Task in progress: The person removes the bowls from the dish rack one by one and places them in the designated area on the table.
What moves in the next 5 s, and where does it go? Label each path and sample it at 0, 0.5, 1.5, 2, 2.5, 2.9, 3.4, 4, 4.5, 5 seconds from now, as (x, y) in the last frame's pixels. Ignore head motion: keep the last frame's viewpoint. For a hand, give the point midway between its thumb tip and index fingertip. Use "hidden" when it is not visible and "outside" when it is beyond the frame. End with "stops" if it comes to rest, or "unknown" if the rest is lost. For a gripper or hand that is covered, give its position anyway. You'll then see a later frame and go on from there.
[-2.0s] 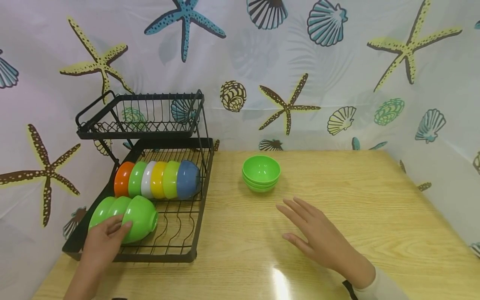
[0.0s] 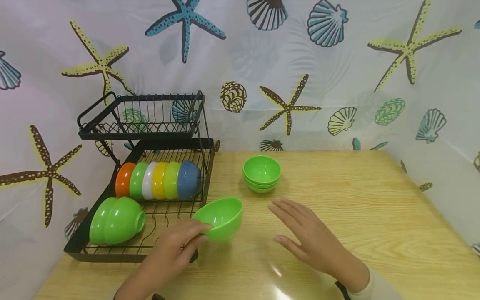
green plastic bowl: (219, 219) (241, 231) (249, 235) (257, 212) (269, 169) (263, 166) stops
left hand: (214, 230) (234, 247) (242, 254) (227, 225) (202, 217) (201, 219) (201, 220) (201, 220) (204, 220) (187, 208)
right hand: (272, 218) (265, 233) (269, 248) (273, 228) (276, 185) (268, 176) (270, 177) (269, 178) (268, 180) (269, 189)

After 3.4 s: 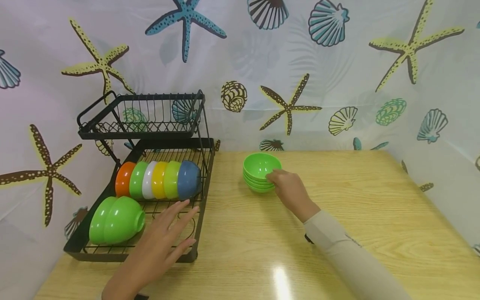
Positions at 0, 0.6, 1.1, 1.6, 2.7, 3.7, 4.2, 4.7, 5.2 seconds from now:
left hand: (201, 220) (201, 220) (204, 220) (187, 208) (144, 203) (125, 209) stops
right hand: (270, 177) (270, 178) (268, 180) (269, 189) (275, 212) (278, 223) unknown

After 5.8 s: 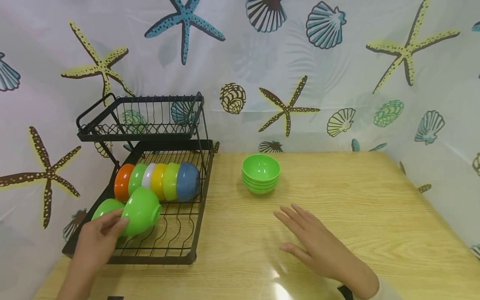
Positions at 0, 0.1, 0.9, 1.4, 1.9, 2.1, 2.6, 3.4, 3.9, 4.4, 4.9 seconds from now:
green plastic bowl: (140, 212) (143, 210) (203, 222) (232, 229) (241, 232) (246, 234) (247, 233) (256, 196) (266, 163) (261, 165) (261, 165)
left hand: (134, 210) (138, 209) (198, 234) (218, 243) (229, 247) (231, 248) (234, 246) (213, 217) (200, 211) (191, 209) unknown
right hand: (277, 225) (278, 224) (272, 219) (263, 229) (260, 243) (260, 248) (266, 247) (269, 212) (273, 180) (267, 177) (265, 177)

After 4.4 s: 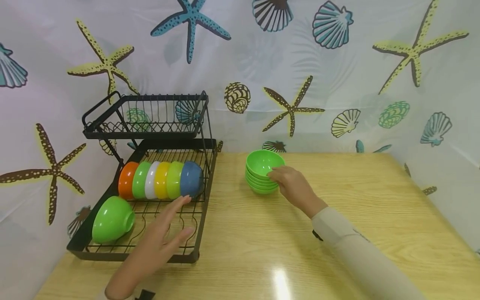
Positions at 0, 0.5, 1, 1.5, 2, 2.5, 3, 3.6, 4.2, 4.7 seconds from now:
green plastic bowl: (113, 220) (113, 220) (113, 220) (113, 220) (113, 220) (115, 219) (115, 219) (117, 218) (120, 215) (137, 206)
right hand: (271, 177) (269, 177) (269, 184) (278, 202) (286, 217) (285, 222) (286, 227) (284, 231) (282, 232) (279, 233)

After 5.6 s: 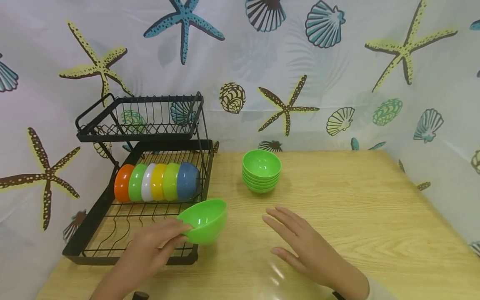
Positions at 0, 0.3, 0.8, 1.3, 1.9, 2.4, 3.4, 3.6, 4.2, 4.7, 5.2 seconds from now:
green plastic bowl: (203, 222) (224, 232) (240, 236) (246, 236) (248, 224) (263, 168) (262, 161) stops
left hand: (197, 231) (213, 243) (232, 252) (236, 251) (238, 239) (206, 205) (197, 200) (197, 201) (191, 189) (178, 166) (181, 167)
right hand: (268, 228) (261, 234) (254, 249) (263, 253) (266, 241) (271, 188) (269, 173) (268, 173) (268, 179) (274, 196) (277, 210)

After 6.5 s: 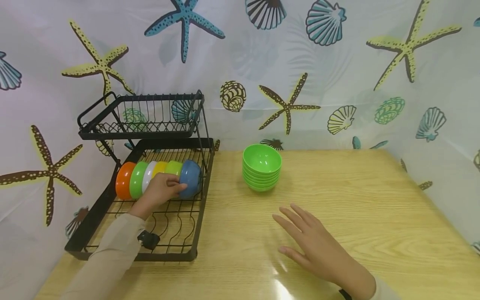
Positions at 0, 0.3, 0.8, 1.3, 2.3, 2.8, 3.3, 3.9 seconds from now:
blue plastic bowl: (190, 179) (188, 179) (188, 179) (187, 178) (185, 179) (182, 180) (196, 186) (227, 211)
left hand: (189, 185) (188, 181) (184, 177) (184, 175) (181, 177) (180, 181) (189, 194) (211, 225)
right hand: (276, 228) (276, 230) (277, 232) (277, 232) (276, 235) (275, 236) (272, 230) (267, 221)

